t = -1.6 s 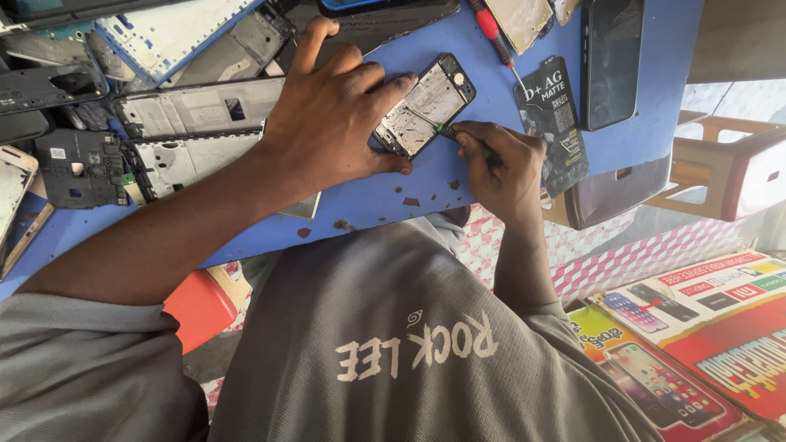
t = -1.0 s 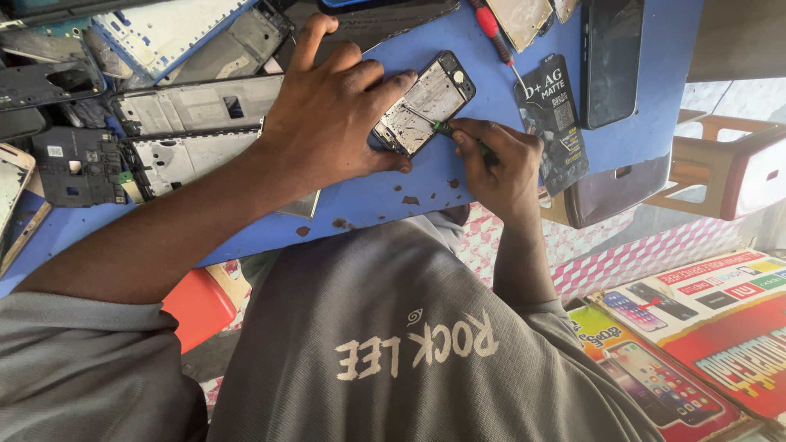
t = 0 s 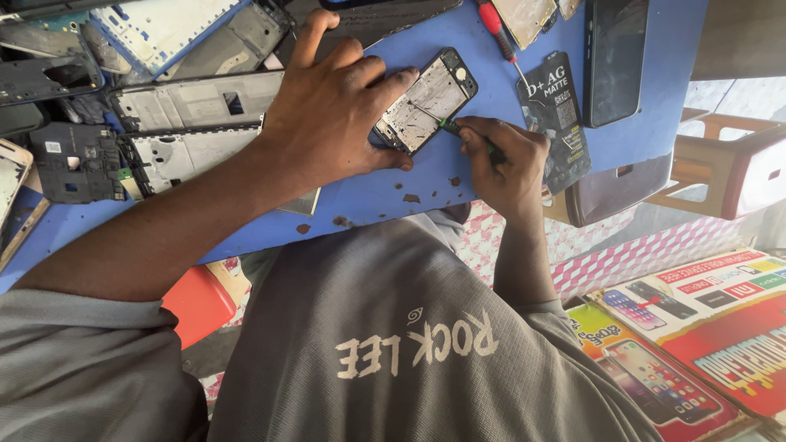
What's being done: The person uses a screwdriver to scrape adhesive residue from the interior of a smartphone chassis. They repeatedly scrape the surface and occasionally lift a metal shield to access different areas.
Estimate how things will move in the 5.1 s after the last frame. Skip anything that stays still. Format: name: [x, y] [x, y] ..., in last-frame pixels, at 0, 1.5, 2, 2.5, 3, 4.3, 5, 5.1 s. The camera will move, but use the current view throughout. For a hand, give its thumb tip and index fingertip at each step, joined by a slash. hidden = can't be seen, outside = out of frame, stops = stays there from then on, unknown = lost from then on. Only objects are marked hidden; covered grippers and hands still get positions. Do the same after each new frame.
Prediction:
green-handled screwdriver: [457, 130] [449, 128] [441, 129] [444, 128] [441, 126] [446, 134] [456, 140] [457, 140]
left hand: [405, 173]/[405, 70] [402, 165]/[396, 73] [405, 162]/[397, 73] [405, 162]/[397, 72] [403, 162]/[398, 72] [402, 156]/[395, 88] stops
right hand: [468, 126]/[465, 119] [457, 125]/[455, 115] [444, 127]/[443, 115] [451, 125]/[447, 114] [447, 124]/[444, 113] [453, 136]/[450, 125] [468, 141]/[464, 135] [466, 137]/[463, 130]

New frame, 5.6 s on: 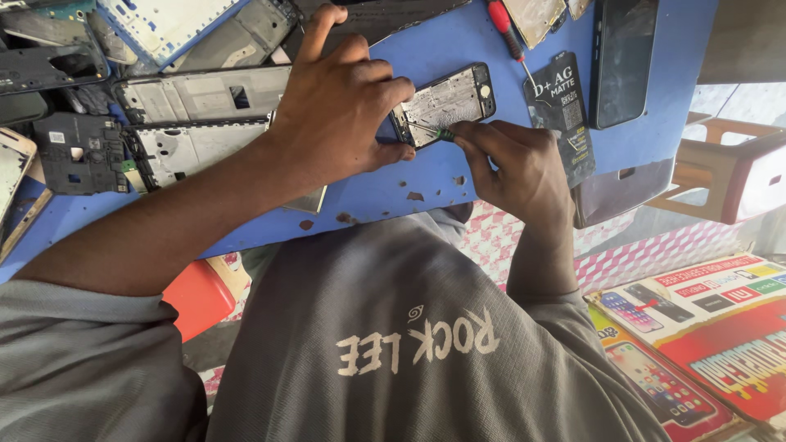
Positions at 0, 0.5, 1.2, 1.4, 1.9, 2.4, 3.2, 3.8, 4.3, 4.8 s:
green-handled screwdriver: [454, 138] [467, 135] [465, 137] [463, 123] [459, 137] [451, 145] [445, 138] [451, 143] [449, 143] [467, 130]

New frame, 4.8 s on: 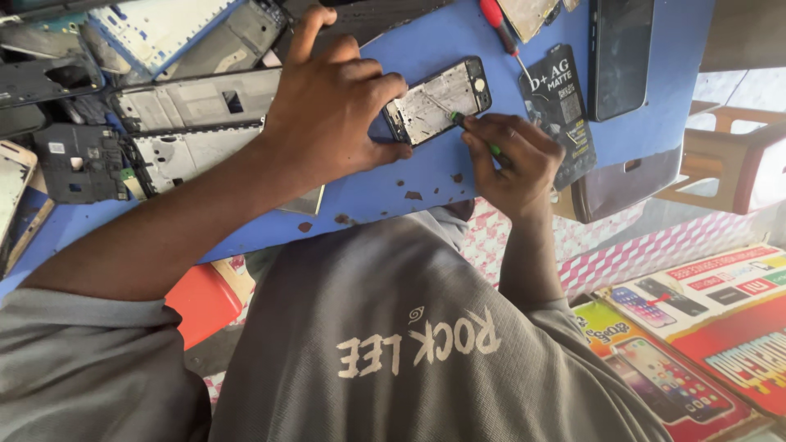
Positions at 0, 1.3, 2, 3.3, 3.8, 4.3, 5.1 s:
green-handled screwdriver: [465, 125] [449, 139] [467, 133] [481, 118] [462, 130] [466, 130] [482, 117]
right hand: [469, 134]/[469, 132] [456, 137]/[454, 132] [471, 142]/[463, 145] [478, 130]/[470, 136] [480, 126]/[474, 123] [474, 129]/[469, 115] [484, 123]/[485, 110]

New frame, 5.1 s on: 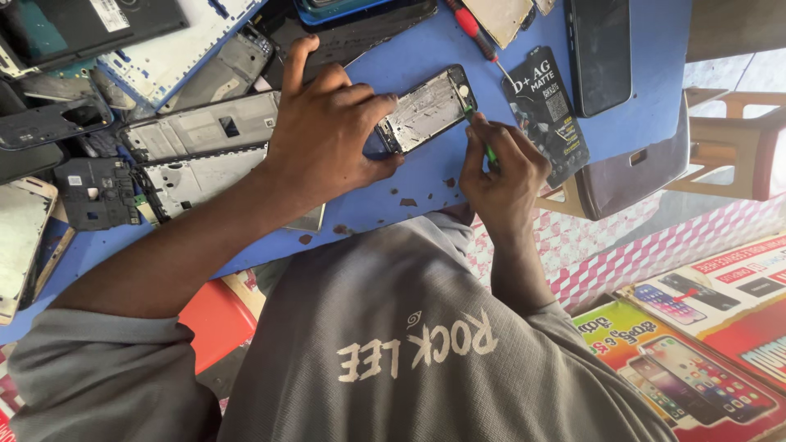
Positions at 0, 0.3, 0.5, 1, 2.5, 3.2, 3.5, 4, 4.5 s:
green-handled screwdriver: [474, 124] [462, 129] [479, 124] [473, 118] [437, 151] [436, 151] [470, 129] [440, 160] [440, 159]
right hand: [478, 129]/[477, 117] [466, 134]/[466, 124] [481, 125]/[479, 117] [471, 123]/[468, 119] [456, 151]/[451, 157] [448, 149]/[441, 137] [460, 149]/[458, 153] [459, 160]/[453, 151] [452, 155]/[445, 145]

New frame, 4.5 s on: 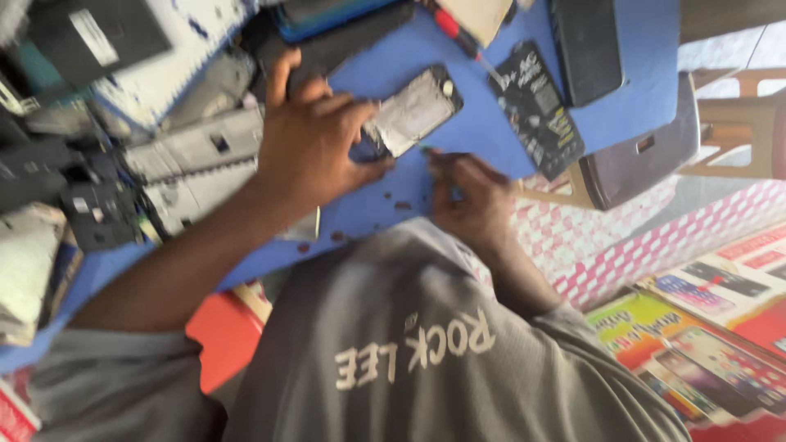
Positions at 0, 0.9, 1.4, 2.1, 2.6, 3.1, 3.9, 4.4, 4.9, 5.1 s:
green-handled screwdriver: [434, 158] [447, 141] [450, 138] [433, 145] [428, 148] [449, 132] [421, 159] [425, 158] [437, 154] [431, 156]

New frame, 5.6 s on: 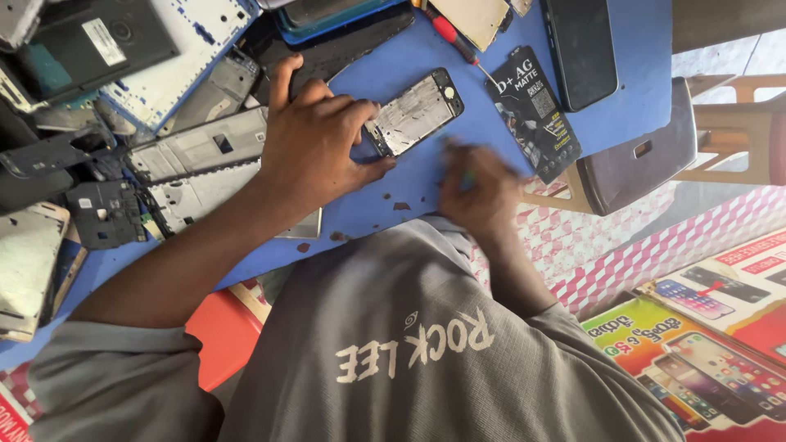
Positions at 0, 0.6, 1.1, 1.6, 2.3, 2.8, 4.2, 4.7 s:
green-handled screwdriver: [451, 150] [466, 140] [461, 142] [463, 135] [463, 135] [438, 158] [436, 152] [460, 136]

